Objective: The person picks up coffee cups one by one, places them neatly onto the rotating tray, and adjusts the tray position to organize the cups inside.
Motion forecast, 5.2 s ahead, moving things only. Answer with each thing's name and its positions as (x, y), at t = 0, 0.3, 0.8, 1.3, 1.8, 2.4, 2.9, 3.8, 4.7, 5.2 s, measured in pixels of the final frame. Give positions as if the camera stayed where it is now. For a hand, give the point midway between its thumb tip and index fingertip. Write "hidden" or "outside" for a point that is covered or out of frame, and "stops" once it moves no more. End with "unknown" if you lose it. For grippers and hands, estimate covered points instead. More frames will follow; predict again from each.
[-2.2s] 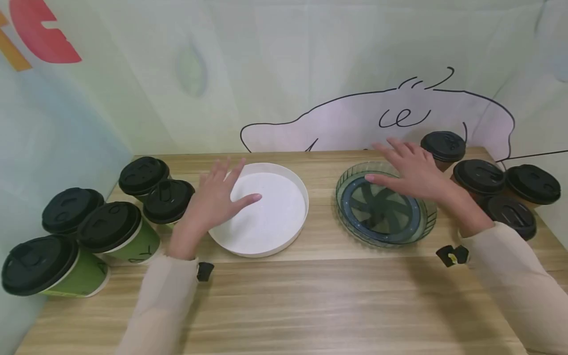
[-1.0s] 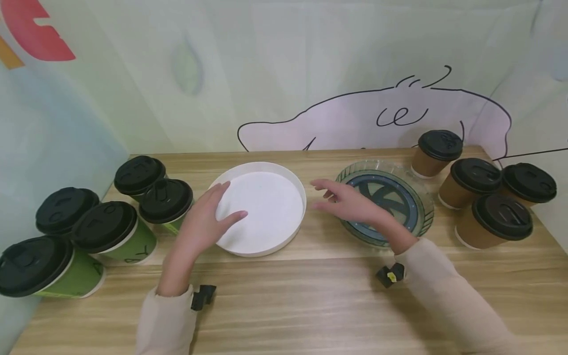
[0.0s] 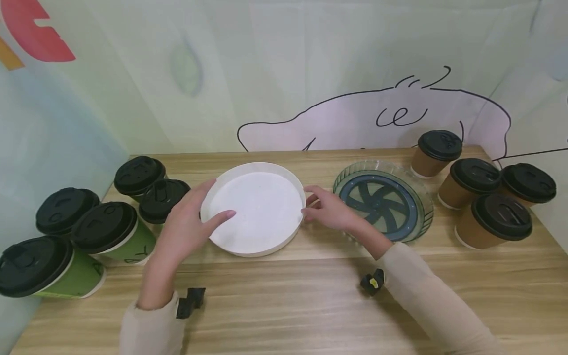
left hand: (215, 195) (205, 186) (177, 178) (160, 184) (158, 187) (158, 187) (159, 186) (157, 187) (154, 187) (148, 180)

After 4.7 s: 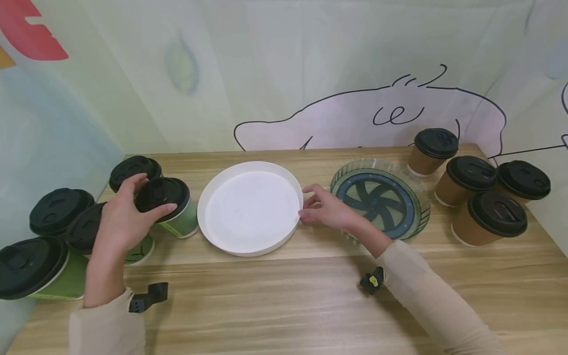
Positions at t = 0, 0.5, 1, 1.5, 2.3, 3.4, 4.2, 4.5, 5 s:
green coffee cup with black lid: (169, 207) (165, 200) (164, 193) (174, 184) (200, 177) hidden (213, 180) stops
left hand: (150, 187) (144, 180) (144, 171) (154, 162) (182, 156) unknown

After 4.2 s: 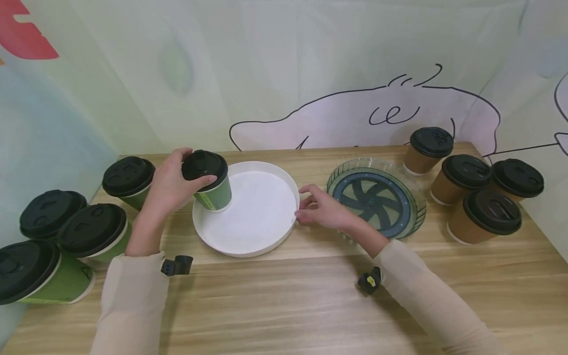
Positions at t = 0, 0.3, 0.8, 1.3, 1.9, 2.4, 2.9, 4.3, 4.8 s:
left hand: (192, 162) (192, 162) (191, 163) (183, 165) (167, 171) (149, 179) (129, 187) (82, 212) (75, 220)

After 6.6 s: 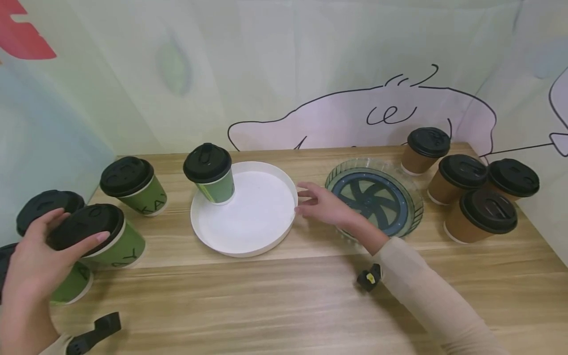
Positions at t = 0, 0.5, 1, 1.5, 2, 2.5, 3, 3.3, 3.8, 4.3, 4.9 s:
green coffee cup with black lid: (211, 174) (215, 171) (217, 170) (221, 166) (225, 164) (228, 164) (231, 163) (236, 162) (237, 162) (241, 161) (243, 162)
green coffee cup with black lid: hidden hidden (107, 236) (116, 228) (129, 220) (136, 213) (147, 203) (154, 195) (172, 186) (187, 181) (199, 183)

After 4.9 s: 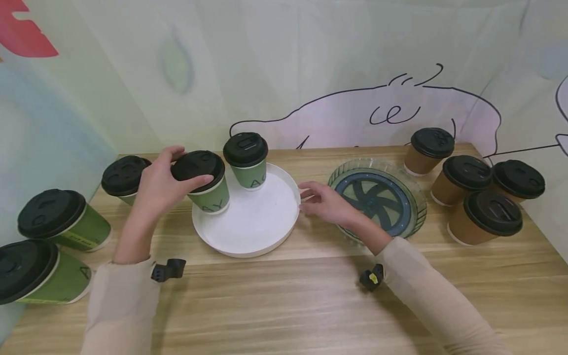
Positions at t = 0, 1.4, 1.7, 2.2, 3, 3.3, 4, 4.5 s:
green coffee cup with black lid: (203, 182) hidden (207, 179) (207, 179) (208, 178) (208, 178) (209, 177) (212, 174)

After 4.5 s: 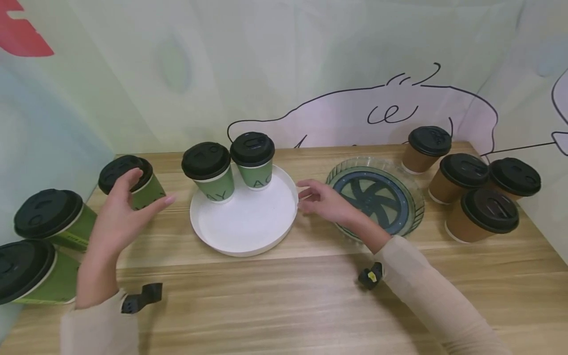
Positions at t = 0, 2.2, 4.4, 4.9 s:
green coffee cup with black lid: (254, 161) (262, 163) (269, 167) (270, 167)
green coffee cup with black lid: (210, 173) (218, 167) (226, 163) (226, 163)

